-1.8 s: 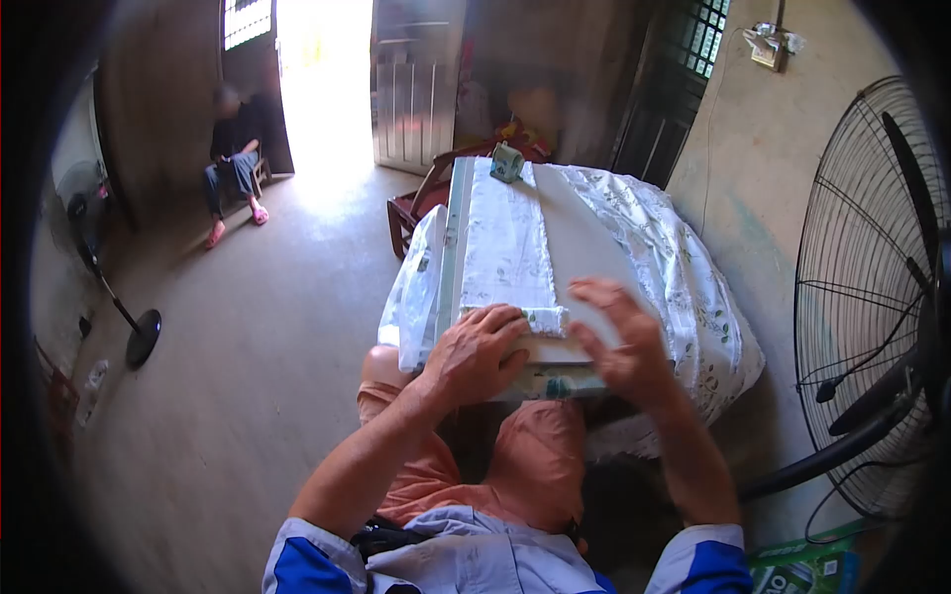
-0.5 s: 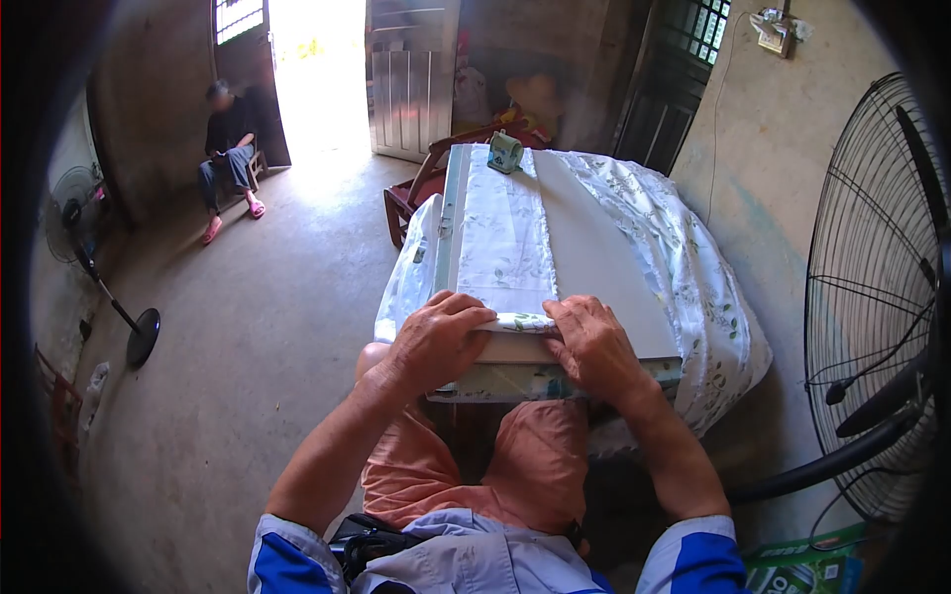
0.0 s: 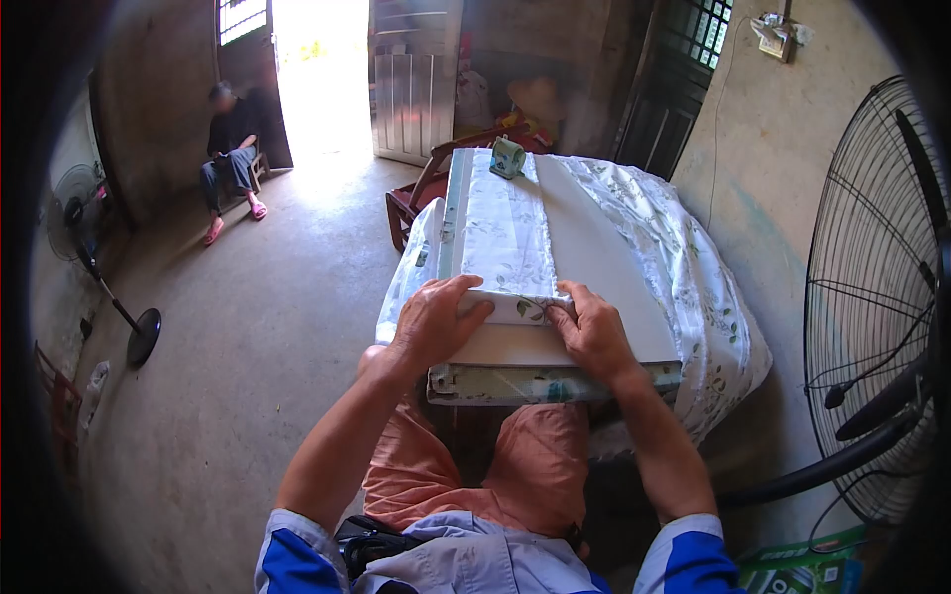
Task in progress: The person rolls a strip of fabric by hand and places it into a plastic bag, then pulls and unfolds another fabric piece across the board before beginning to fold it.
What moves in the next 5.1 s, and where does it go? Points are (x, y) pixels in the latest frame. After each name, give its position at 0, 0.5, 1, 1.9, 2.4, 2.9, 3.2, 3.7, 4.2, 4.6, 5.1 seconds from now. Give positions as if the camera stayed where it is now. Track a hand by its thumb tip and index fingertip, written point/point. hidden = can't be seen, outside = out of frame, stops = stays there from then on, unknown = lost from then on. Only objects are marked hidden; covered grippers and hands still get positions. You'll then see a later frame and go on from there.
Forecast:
white floral fabric strip: (514, 306) (513, 303) (517, 330) (514, 323) (513, 318) (515, 319) (518, 331) (519, 344) (519, 332) (519, 323) (515, 319)
left hand: (485, 306)/(475, 279) (490, 305)/(489, 282) (492, 355)/(490, 328) (480, 329)/(479, 302) (479, 320)/(465, 282) (487, 330)/(486, 317) (496, 360)/(491, 329) (482, 364)/(485, 339) (482, 339)/(482, 322) (485, 326)/(479, 301) (483, 315)/(470, 282)
right hand: (552, 309)/(561, 285) (544, 311)/(547, 296) (545, 357)/(551, 325) (562, 326)/(563, 307) (556, 319)/(569, 293) (556, 328)/(555, 314) (553, 360)/(561, 325) (566, 368)/(564, 343) (569, 338)/(568, 316) (567, 328)/(577, 298) (557, 317)/(576, 296)

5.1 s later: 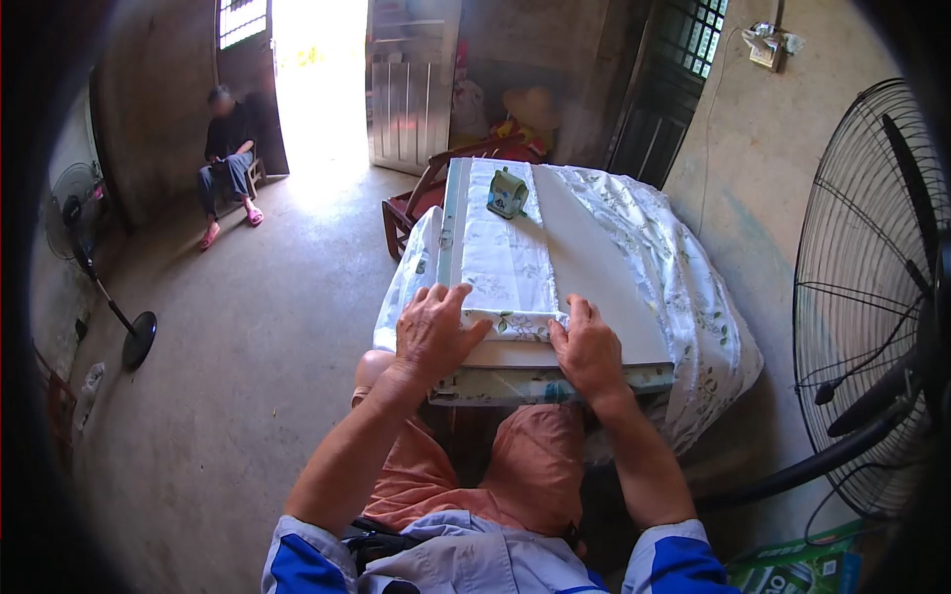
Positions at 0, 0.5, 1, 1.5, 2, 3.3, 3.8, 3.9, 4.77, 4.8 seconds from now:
white floral fabric strip: (513, 324) (518, 323) (510, 323) (514, 343) (515, 338) (501, 316) (517, 323) (516, 324) (515, 335) (515, 332)
left hand: (482, 319)/(469, 287) (487, 329)/(494, 323) (490, 329)/(493, 319) (494, 369)/(495, 341) (486, 350)/(488, 335) (491, 322)/(462, 282) (491, 330)/(497, 319) (493, 338)/(496, 322) stops
right hand: (553, 322)/(570, 302) (571, 321)/(576, 303) (500, 372)/(524, 316) (537, 378)/(539, 340) (557, 355)/(554, 331) (514, 342)/(522, 303) (526, 354)/(541, 317) (526, 354)/(540, 317) (559, 350)/(556, 324) (559, 347)/(557, 321)

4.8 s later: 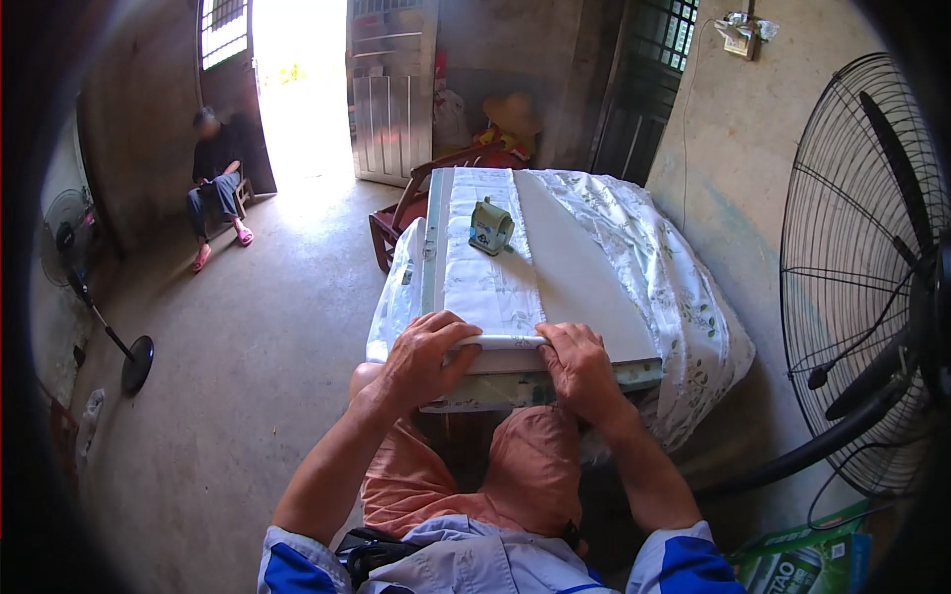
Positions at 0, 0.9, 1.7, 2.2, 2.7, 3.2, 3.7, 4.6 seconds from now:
left hand: (474, 351)/(475, 333) (475, 327)/(455, 296) (492, 358)/(495, 328) (491, 357)/(495, 328) (495, 377)/(498, 348) (484, 361)/(490, 341) (483, 329)/(482, 297) (480, 330)/(480, 318)
right hand: (544, 351)/(540, 325) (535, 323)/(557, 295) (527, 324)/(540, 299) (508, 366)/(529, 319) (536, 378)/(537, 342) (544, 360)/(543, 336) (541, 325)/(553, 301) (537, 328)/(553, 301)

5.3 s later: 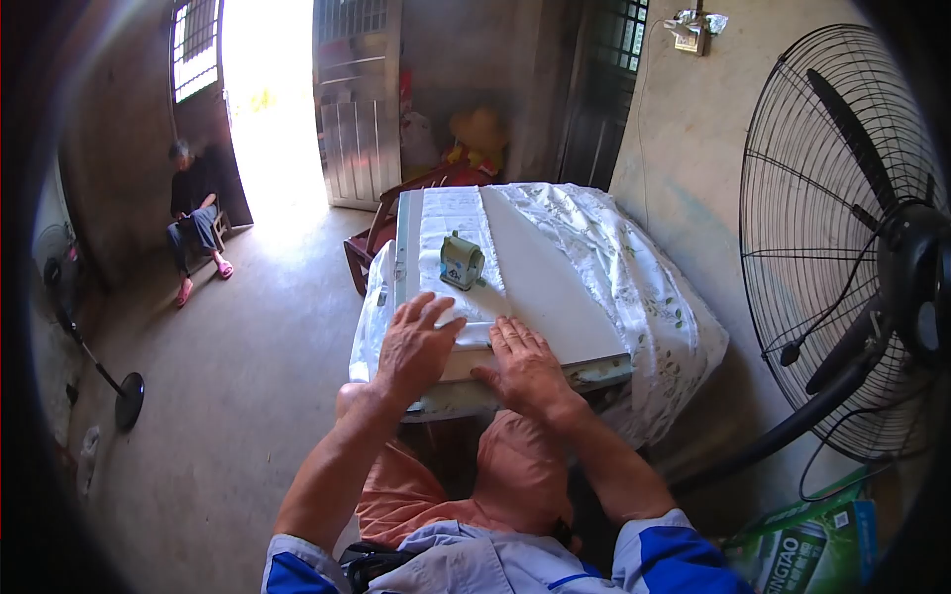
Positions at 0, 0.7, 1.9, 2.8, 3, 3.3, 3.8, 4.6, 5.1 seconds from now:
left hand: (457, 335)/(457, 315) (461, 356)/(463, 335) stops
right hand: (474, 371)/(497, 325) (568, 314)/(554, 299) (583, 326)/(578, 316) (566, 344)/(559, 336) (571, 352)/(569, 343) (576, 342)/(575, 337) (573, 348)/(566, 343) stops

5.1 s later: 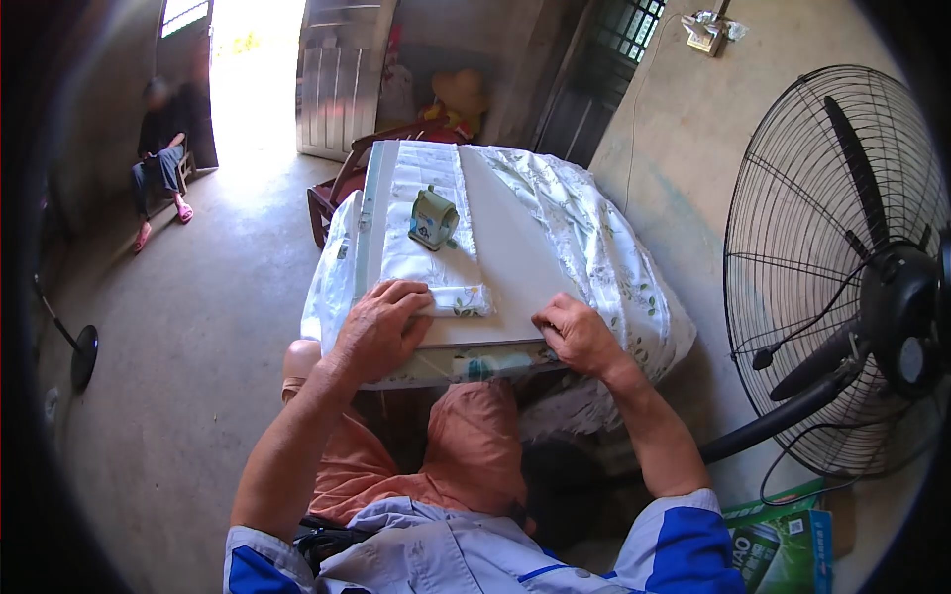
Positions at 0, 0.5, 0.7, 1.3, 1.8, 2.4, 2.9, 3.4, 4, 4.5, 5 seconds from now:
white floral fabric strip: (444, 300) (441, 300) (444, 299) (446, 299) (444, 300) (442, 302) (436, 294) (438, 281) (439, 278) (449, 284) (448, 300)
left hand: (423, 321)/(427, 300) (424, 322)/(428, 299) (425, 320)/(428, 299) (426, 321)/(429, 300) (425, 321)/(428, 301) (426, 322)/(428, 300) (414, 307)/(419, 289) (413, 286)/(410, 261) (426, 282)/(426, 249) (442, 312)/(448, 288) (454, 333)/(450, 300)
right hand: (545, 327)/(537, 320) (566, 311)/(570, 315) (580, 312)/(573, 322) (589, 345)/(577, 367) (516, 379)/(506, 357) (474, 319)/(468, 293) (480, 307)/(475, 281) (475, 282)/(484, 261) (468, 277)/(488, 256) (470, 286)/(468, 274) (428, 239)/(434, 191)

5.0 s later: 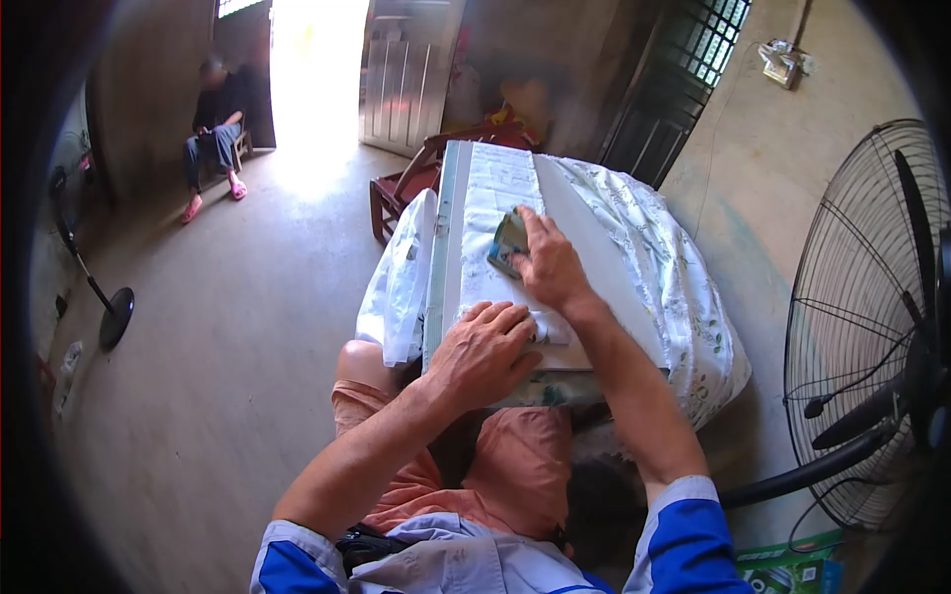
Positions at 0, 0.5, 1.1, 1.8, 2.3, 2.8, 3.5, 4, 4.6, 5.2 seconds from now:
white floral fabric strip: (532, 324) (513, 300) (526, 313) (541, 341) (528, 345) (525, 326) (521, 316) (515, 317) (535, 338) (531, 339)
small green weight with handle: (510, 242) (504, 178) (515, 177) stops
left hand: (534, 359)/(533, 324) (530, 358)/(527, 315) (530, 359)/(531, 318) (523, 368)/(531, 340) (498, 364)/(509, 340) (494, 332)/(496, 307) (495, 323)/(478, 286) (485, 322)/(473, 270) (524, 364)/(525, 334) (510, 355)/(517, 332)
right hand: (511, 255)/(522, 206) (507, 185)/(516, 155) (518, 192)/(528, 164) (560, 370)/(561, 335) (568, 365)/(568, 337) (568, 339)/(572, 307) (553, 335)/(567, 294) (540, 359)/(549, 319) (549, 373)/(550, 338) (562, 358)/(560, 333)

